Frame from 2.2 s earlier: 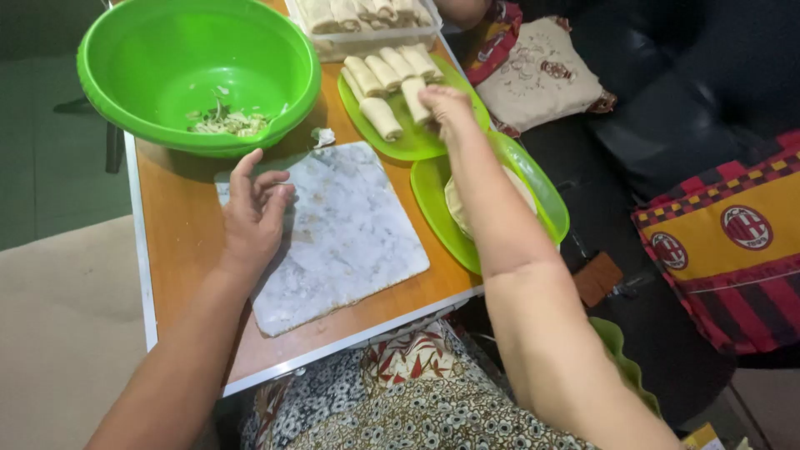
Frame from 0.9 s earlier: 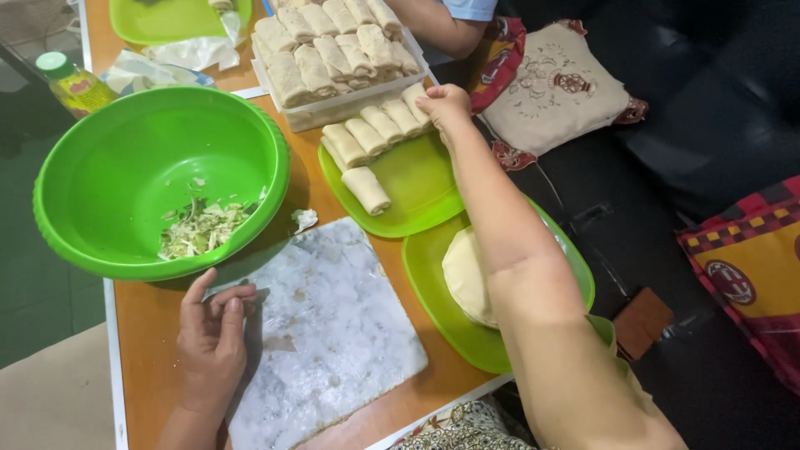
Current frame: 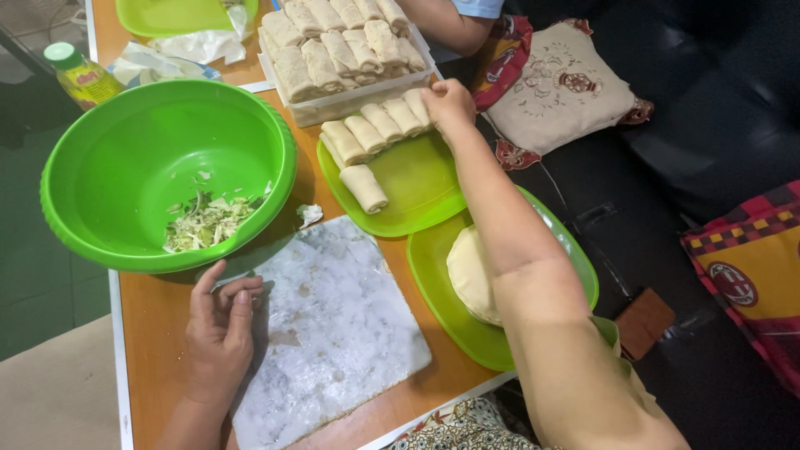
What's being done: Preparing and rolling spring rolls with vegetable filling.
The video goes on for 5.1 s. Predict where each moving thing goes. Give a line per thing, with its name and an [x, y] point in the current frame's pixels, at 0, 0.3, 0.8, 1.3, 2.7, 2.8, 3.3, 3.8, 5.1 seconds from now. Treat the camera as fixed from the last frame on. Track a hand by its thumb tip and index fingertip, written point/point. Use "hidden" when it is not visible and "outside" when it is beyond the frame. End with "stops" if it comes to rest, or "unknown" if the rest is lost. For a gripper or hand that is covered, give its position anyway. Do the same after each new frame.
round spring roll wrapper: [480, 275] [480, 275] [480, 275] [480, 275] [482, 266] [481, 266] [480, 262] [487, 252] [344, 319]
left hand: [245, 297]/[225, 265] [247, 295]/[226, 263] [295, 306]/[289, 284] [438, 341]/[457, 316] [494, 315]/[506, 283] [495, 316]/[506, 286] [507, 322]/[497, 297] [498, 262]/[488, 257] [313, 292]/[314, 290]
right hand: [421, 94]/[435, 88] [426, 92]/[428, 88] [510, 216]/[502, 193] [547, 267]/[540, 253] [526, 296]/[529, 288] [526, 293]/[530, 285] [508, 272]/[511, 264] [518, 273]/[514, 246] [355, 282]/[351, 269]

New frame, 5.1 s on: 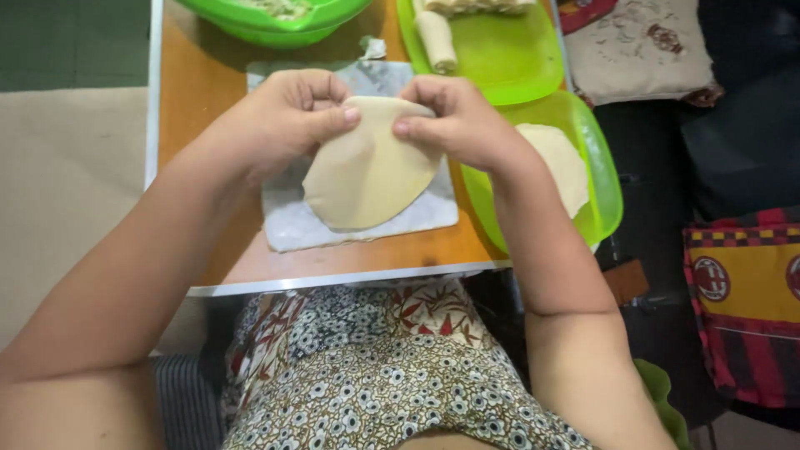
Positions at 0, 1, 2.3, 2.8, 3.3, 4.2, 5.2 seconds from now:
round spring roll wrapper: [371, 162] [360, 161] [356, 152] [349, 144] [352, 116] [356, 143] [357, 150]
left hand: [359, 115]/[359, 117] [323, 110]/[320, 95] [382, 211]/[377, 204] [364, 163]/[365, 162] [316, 120]/[316, 95] [331, 222]/[346, 186] [328, 117]/[320, 90]
right hand: [397, 126]/[395, 116] [381, 115]/[383, 100] [408, 203]/[398, 177] [399, 160]/[392, 152] [356, 79]/[357, 91] [400, 195]/[393, 165] [354, 99]/[350, 79]

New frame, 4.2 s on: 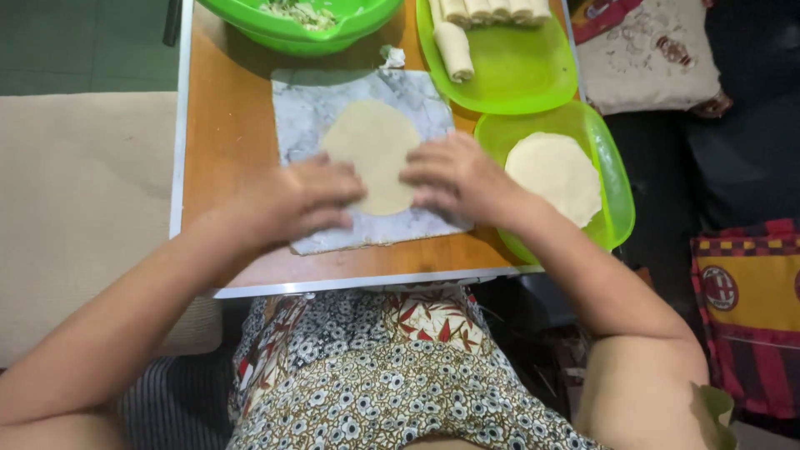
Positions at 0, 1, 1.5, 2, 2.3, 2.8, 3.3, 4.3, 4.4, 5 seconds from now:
large green plastic bowl: [302, 18] [302, 18] [302, 18] [302, 18] [302, 18] [302, 18] [302, 18] outside outside outside
left hand: [347, 236]/[362, 200] [342, 128]/[334, 102] [301, 110]/[299, 89] [293, 146]/[289, 127] [317, 172]/[314, 130] [294, 173]/[294, 138] [342, 119]/[336, 86] [325, 66]/[291, 16] [329, 68]/[292, 26] [327, 71]/[301, 72]
right hand: [415, 208]/[408, 179] [368, 111]/[364, 90] [378, 104]/[368, 88] [323, 152]/[310, 142] [340, 157]/[339, 145] [364, 127]/[345, 108] [409, 110]/[394, 104] [282, 34]/[291, 27] [284, 49]/[290, 31] outside

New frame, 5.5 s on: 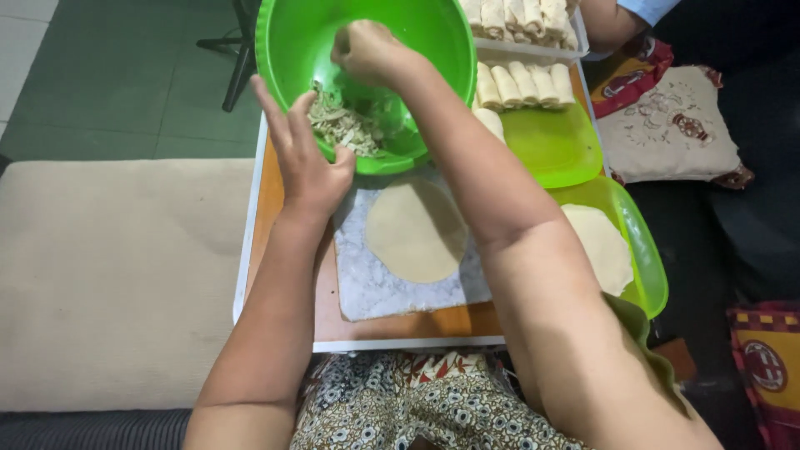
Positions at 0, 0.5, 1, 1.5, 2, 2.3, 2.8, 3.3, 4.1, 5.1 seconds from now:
large green plastic bowl: [366, 72] [352, 70] [360, 70] [368, 72] [348, 76] [341, 80] [338, 79] [343, 74] [342, 78] [331, 68]
left hand: [340, 145]/[317, 100] [319, 140]/[276, 82] [313, 144]/[280, 77] [318, 145]/[284, 80] [309, 140]/[258, 78] [302, 143]/[248, 80] [301, 144]/[256, 80] [298, 132]/[242, 76] stops
right hand: [335, 66]/[336, 65] [328, 127]/[329, 123] [378, 126]/[371, 97] [300, 89]/[297, 72] [381, 40]/[361, 22] [335, 91]/[314, 84] [309, 120]/[298, 116] [344, 143]/[338, 138] [366, 100]/[361, 94] [362, 104]/[351, 77]

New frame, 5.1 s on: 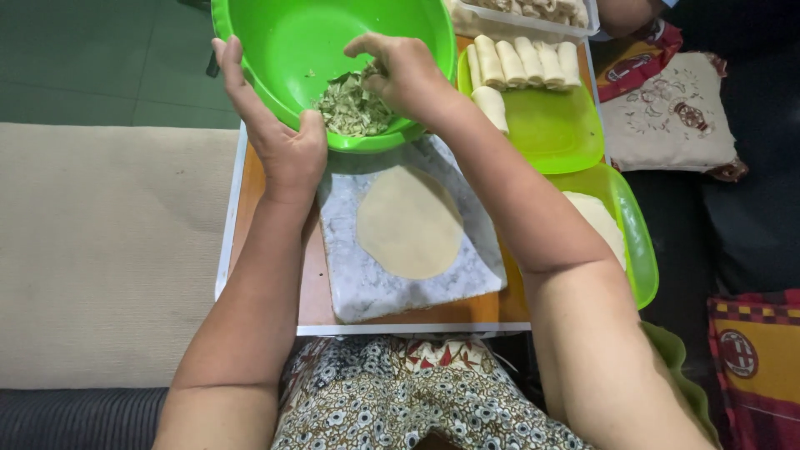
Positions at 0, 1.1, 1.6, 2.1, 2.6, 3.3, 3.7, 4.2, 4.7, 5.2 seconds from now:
large green plastic bowl: [334, 46] [369, 106] stops
portion of shredded vegetable filling: [372, 82] [397, 235] stops
left hand: [298, 115]/[232, 51] [370, 137]/[387, 109] [388, 238]/[401, 211] [396, 240]/[414, 214] [391, 234]/[401, 224] [386, 232]/[394, 220] [395, 250]/[405, 215] [404, 250]/[399, 223] [388, 238]/[396, 228] [396, 225]/[397, 211]
right hand: [363, 86]/[352, 56] [401, 237]/[396, 230] [426, 223]/[414, 206] [420, 226]/[427, 214] [409, 234]/[421, 229] [433, 211]/[426, 204] [426, 218]/[428, 201] [421, 221]/[422, 207] [419, 224]/[421, 218] [419, 218]/[414, 208]

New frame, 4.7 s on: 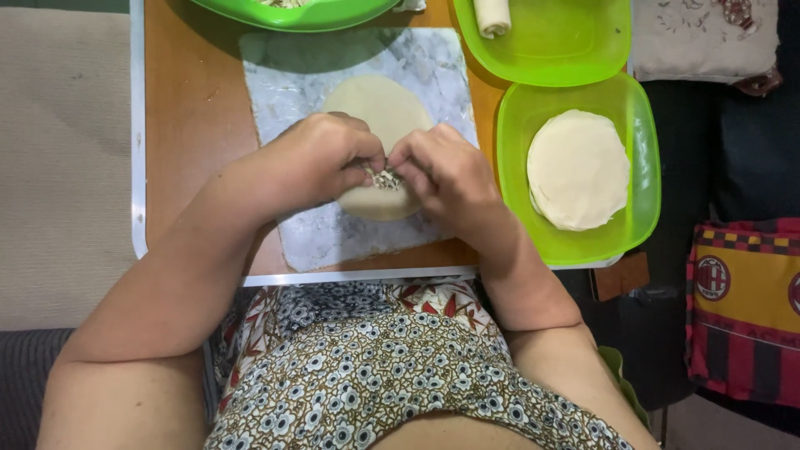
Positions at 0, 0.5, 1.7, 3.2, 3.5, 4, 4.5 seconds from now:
round spring roll wrapper: [378, 148] [378, 148] [378, 148] [378, 148] [378, 148] [383, 133] [383, 126]
portion of shredded vegetable filling: [384, 179] [384, 174] [387, 154] [387, 154] [387, 154] [387, 154] [381, 151]
left hand: [364, 180]/[373, 168] [372, 165]/[374, 148] [333, 77]/[344, 35] [321, 251]/[336, 172] [345, 202]/[356, 160] [359, 207]/[360, 193] [372, 193]/[365, 181]
right hand: [398, 166]/[400, 160] [399, 159]/[392, 147] [460, 72]/[444, 46] [437, 38]/[426, 23] [425, 93]/[418, 82] [401, 208]/[408, 200] [408, 185]/[413, 177]

